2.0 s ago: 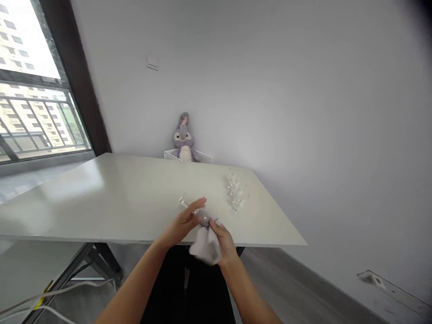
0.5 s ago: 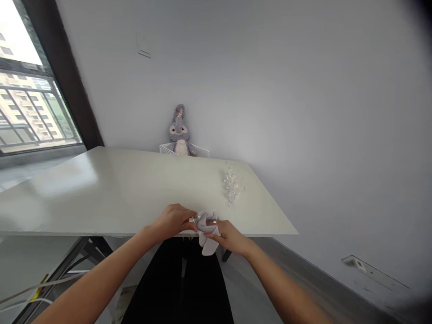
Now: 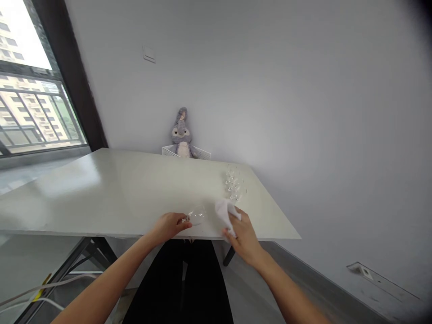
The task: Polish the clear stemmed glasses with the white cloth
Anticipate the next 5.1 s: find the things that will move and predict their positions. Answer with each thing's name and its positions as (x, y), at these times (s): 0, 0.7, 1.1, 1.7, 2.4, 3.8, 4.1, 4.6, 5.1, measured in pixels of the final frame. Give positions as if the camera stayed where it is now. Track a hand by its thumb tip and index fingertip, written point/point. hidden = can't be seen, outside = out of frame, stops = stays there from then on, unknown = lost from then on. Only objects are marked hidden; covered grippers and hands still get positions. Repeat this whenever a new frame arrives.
white cloth: (227, 214) (206, 238) (202, 233) (206, 229) hidden (194, 201) (194, 202) (192, 204) (184, 213)
clear stemmed glass: (194, 217) (210, 213) (217, 209) (192, 217) (189, 218) (240, 208) (240, 206) (242, 213) (239, 207)
left hand: (191, 223)/(185, 228) (203, 225)/(204, 215) (194, 226)/(198, 218) (189, 213)/(181, 205) (190, 219)/(181, 210) (199, 222)/(197, 208) (191, 220)/(194, 213) (183, 219)/(188, 216) (152, 210)/(156, 203)
right hand: (223, 230)/(219, 211) (224, 212)/(206, 209) (210, 218)/(209, 218) (215, 224)/(206, 218) unknown

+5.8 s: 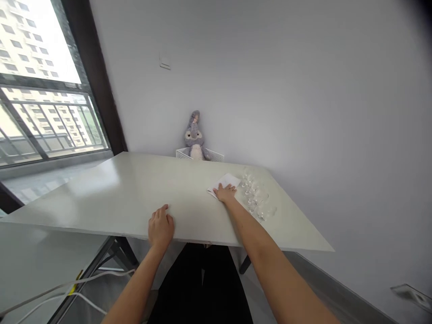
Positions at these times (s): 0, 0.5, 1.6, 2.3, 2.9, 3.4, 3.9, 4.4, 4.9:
white cloth: (226, 184) (155, 188) (224, 232) (233, 205) (314, 216) (281, 216) stops
clear stemmed glass: (265, 208) (265, 208) (265, 208) (265, 208) (265, 208) (263, 215) (261, 209) (199, 189) (171, 176)
left hand: (167, 215)/(168, 205) (167, 214)/(161, 204) (168, 215)/(162, 206) (168, 215)/(164, 206) (179, 214)/(178, 206) (256, 225)/(254, 216) (258, 224)/(259, 221) (200, 201)/(200, 199) (172, 189)/(166, 183)
right hand: (214, 188)/(221, 183) (153, 201)/(157, 193) (230, 244)/(226, 239) (239, 217)/(235, 209) (319, 224)/(316, 216) (270, 229)/(262, 219) (367, 243)/(430, 247) (257, 211)/(258, 202) (247, 210)/(248, 202)

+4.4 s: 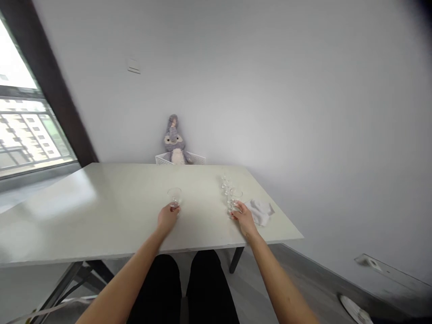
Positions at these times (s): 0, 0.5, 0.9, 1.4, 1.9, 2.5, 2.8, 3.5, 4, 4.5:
clear stemmed glass: (175, 197) (145, 187) (145, 184) stops
clear stemmed glass: (234, 201) (231, 197) (203, 203) (177, 200) (141, 191) stops
clear stemmed glass: (229, 191) (229, 191) (229, 191) (227, 192) (223, 193) (222, 190) (204, 199) (175, 202) (138, 195) (136, 198)
clear stemmed glass: (227, 185) (227, 185) (227, 185) (227, 185) (227, 185) (227, 185) (227, 185) (220, 187) (205, 199) (173, 210)
left hand: (179, 209)/(179, 207) (147, 200)/(141, 195) (199, 217)/(191, 205) (179, 211)/(179, 207) (146, 201)/(145, 198) (148, 206)/(144, 200) (180, 216)/(177, 207) (174, 214)/(175, 212) (141, 208)/(142, 208) (139, 229)/(141, 216)
right hand: (234, 212)/(235, 202) (225, 212)/(226, 204) (223, 210)/(223, 200) (224, 201)/(226, 197) (219, 205)/(220, 201) (216, 207)/(216, 203) (217, 206)/(216, 197) (215, 199)/(217, 197) (201, 211)/(200, 208) (175, 225)/(171, 216)

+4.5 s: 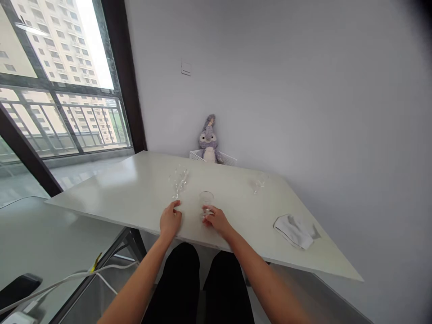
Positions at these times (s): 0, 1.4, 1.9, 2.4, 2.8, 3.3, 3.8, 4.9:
white cloth: (296, 231) (296, 231) (296, 231) (297, 228) (237, 207) (253, 186) (286, 204) (300, 235)
clear stemmed glass: (206, 203) (171, 189) stops
clear stemmed glass: (258, 184) (239, 193) (197, 193) (182, 194) stops
left hand: (176, 213)/(178, 202) (172, 201)/(172, 201) (165, 203)/(166, 195) (159, 205)/(159, 198) (160, 204)/(160, 197) (160, 204)/(157, 195) (160, 204)/(156, 194) (166, 208)/(164, 203)
right hand: (207, 217)/(203, 209) (233, 201)/(233, 199) (196, 204)/(195, 198) (279, 216)/(282, 211) (224, 216)/(222, 208) (245, 187)/(248, 187) (271, 202)/(279, 201) (292, 240)/(299, 228)

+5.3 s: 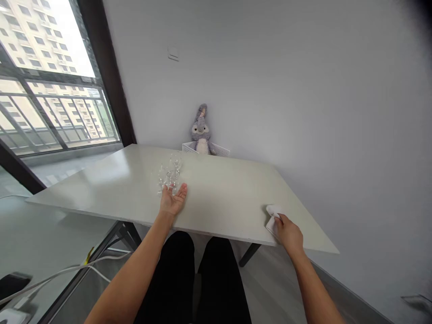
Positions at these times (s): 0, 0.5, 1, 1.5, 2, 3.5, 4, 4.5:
white cloth: (274, 219) (260, 221) (224, 218) (224, 235) (233, 235) (234, 246) (240, 244) (234, 254)
clear stemmed glass: (171, 183) (205, 196) (209, 198) (215, 208) (219, 209) (224, 208) (222, 215) (224, 216)
left hand: (166, 186)/(173, 186) (201, 195)/(203, 194) (217, 203)/(214, 193) (222, 216)/(220, 202) (226, 220)/(227, 205) (229, 211)/(234, 201) (230, 217)/(234, 205) (230, 219)/(235, 206)
right hand: (277, 218)/(276, 216) (266, 214)/(257, 207) (224, 216)/(221, 205) (228, 216)/(221, 213) (234, 218)/(228, 218) (233, 223)/(223, 223) (236, 224)/(227, 230) (233, 230)/(227, 233)

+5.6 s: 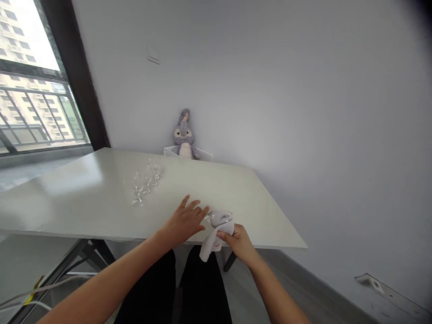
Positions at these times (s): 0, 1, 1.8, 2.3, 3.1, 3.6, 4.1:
white cloth: (216, 237) (218, 214) (205, 217) (209, 208) (193, 206) (187, 208) (185, 209)
clear stemmed glass: (216, 218) (214, 207) (206, 201) (200, 199) (214, 186) (232, 177) (225, 176)
left hand: (204, 225)/(211, 211) (202, 216)/(202, 208) (208, 192)/(212, 191) (197, 189)/(193, 185) (205, 200)/(196, 181) (179, 205)/(176, 195) (160, 204)/(155, 200)
right hand: (218, 232)/(215, 238) (228, 201)/(218, 204) (205, 211)/(202, 210) (207, 212)/(205, 207) (212, 194)/(209, 192) (228, 185)/(227, 185) unknown

